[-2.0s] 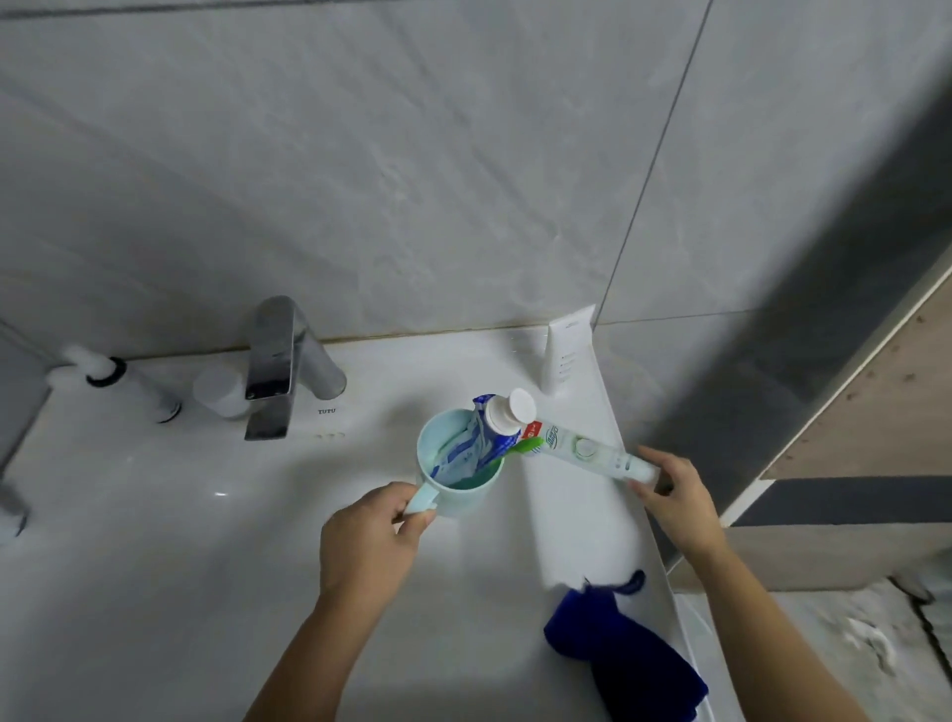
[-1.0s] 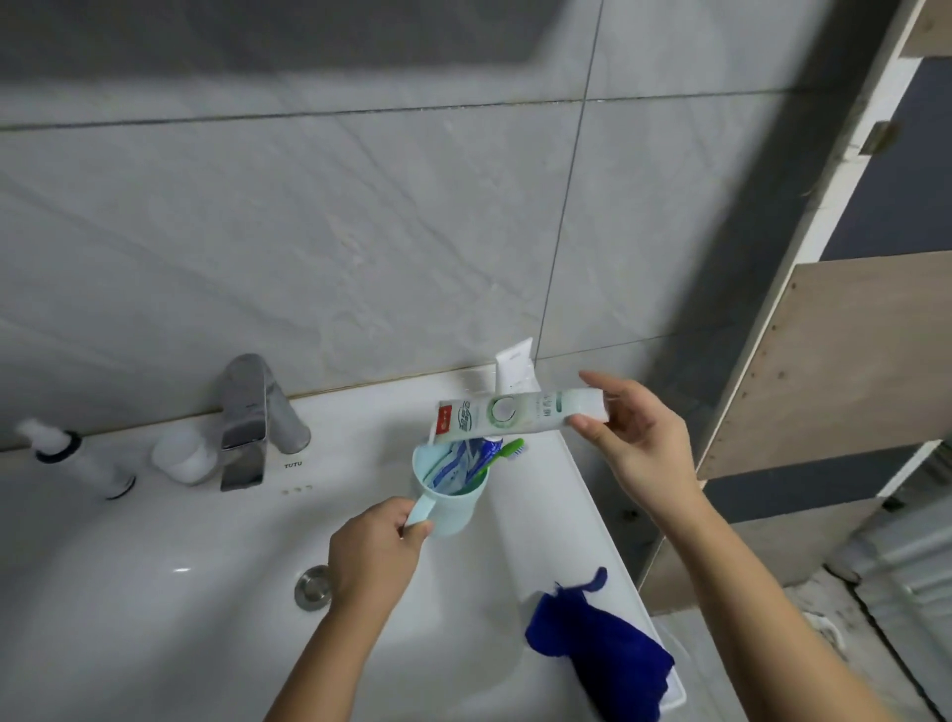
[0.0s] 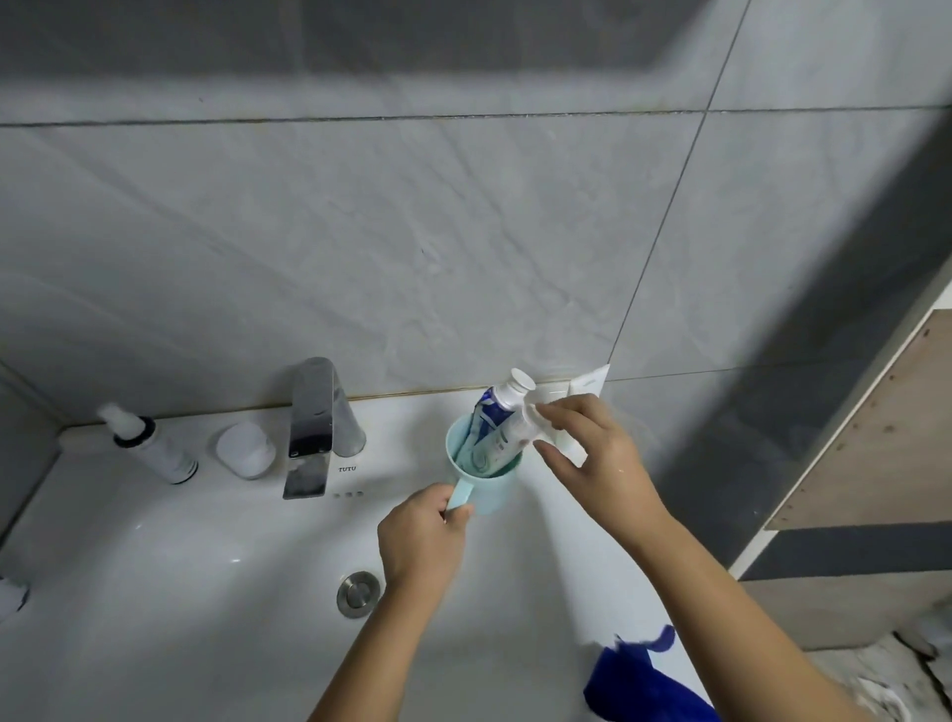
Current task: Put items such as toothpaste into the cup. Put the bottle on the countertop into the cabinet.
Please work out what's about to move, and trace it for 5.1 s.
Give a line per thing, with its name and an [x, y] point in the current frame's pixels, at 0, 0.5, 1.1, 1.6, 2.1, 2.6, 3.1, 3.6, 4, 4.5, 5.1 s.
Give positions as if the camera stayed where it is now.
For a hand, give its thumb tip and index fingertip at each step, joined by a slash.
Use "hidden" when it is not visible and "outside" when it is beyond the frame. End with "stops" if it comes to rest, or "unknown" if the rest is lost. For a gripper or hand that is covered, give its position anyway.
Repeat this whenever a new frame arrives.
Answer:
mint green cup with toiletries: [482, 466] [493, 411] [501, 414] stops
white and green toothpaste tube: [504, 442] [518, 386] [527, 383] stops
white bottle with clear cap: [10, 595] [10, 595] [10, 595] [10, 595] [10, 595] [10, 595] [10, 595] outside outside outside outside
left hand: [460, 495]/[454, 501] [481, 430]/[480, 433] [507, 440]/[498, 437] [433, 529]/[419, 512] [219, 669]/[220, 660] outside outside outside outside outside outside
right hand: [540, 441]/[535, 409] [605, 452]/[611, 423] [610, 476]/[611, 449] [567, 493]/[566, 462] [407, 580]/[407, 549] [117, 663]/[129, 617] outside outside outside unknown

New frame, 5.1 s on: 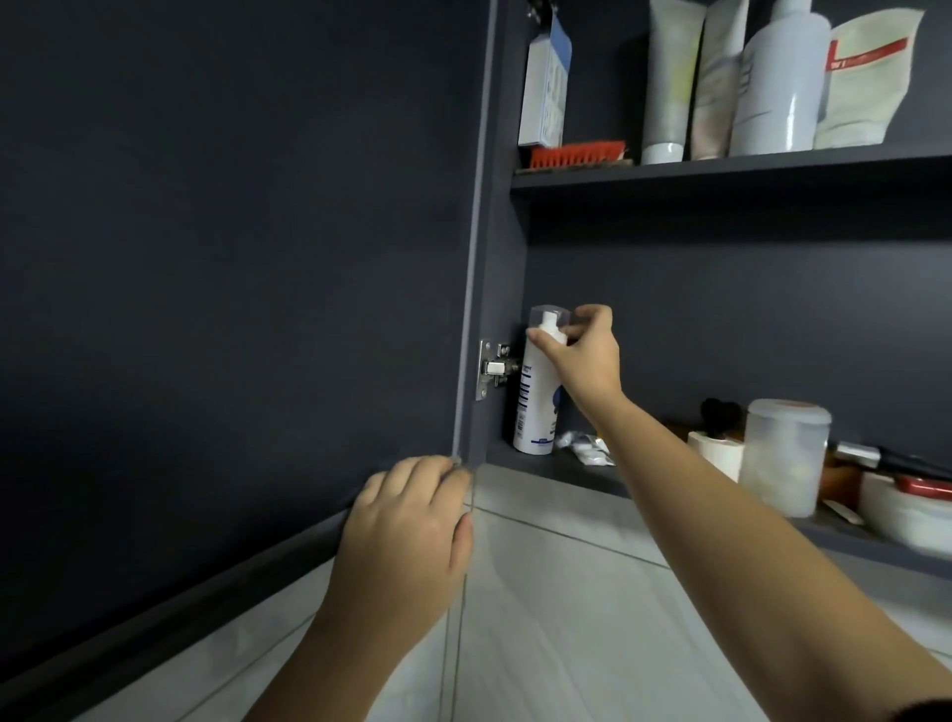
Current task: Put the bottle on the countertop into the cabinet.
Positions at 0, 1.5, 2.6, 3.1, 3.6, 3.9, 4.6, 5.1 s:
white bottle with clear cap: [540, 383] [541, 381] [540, 422] [540, 422] hidden hidden hidden hidden
left hand: [462, 514]/[464, 489] [460, 510]/[461, 484] outside outside outside outside outside outside
right hand: [532, 326]/[573, 308] [527, 389]/[561, 333] outside outside outside outside outside outside

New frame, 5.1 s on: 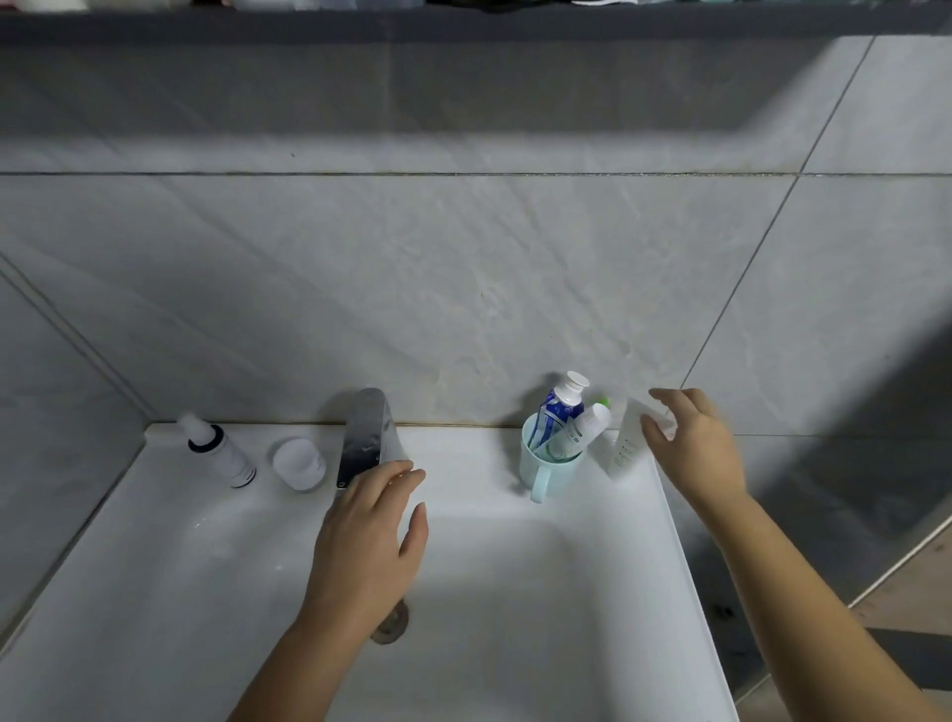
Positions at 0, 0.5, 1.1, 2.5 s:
small spray bottle with black collar: [220, 453] [220, 453] [218, 450] [252, 443]
left hand: [420, 506]/[422, 479] [205, 528]/[216, 505] [224, 454]/[197, 438] [248, 451]/[241, 423]
right hand: [649, 418]/[654, 393] [345, 480]/[354, 462] [258, 478]/[271, 455] [281, 466]/[305, 427]

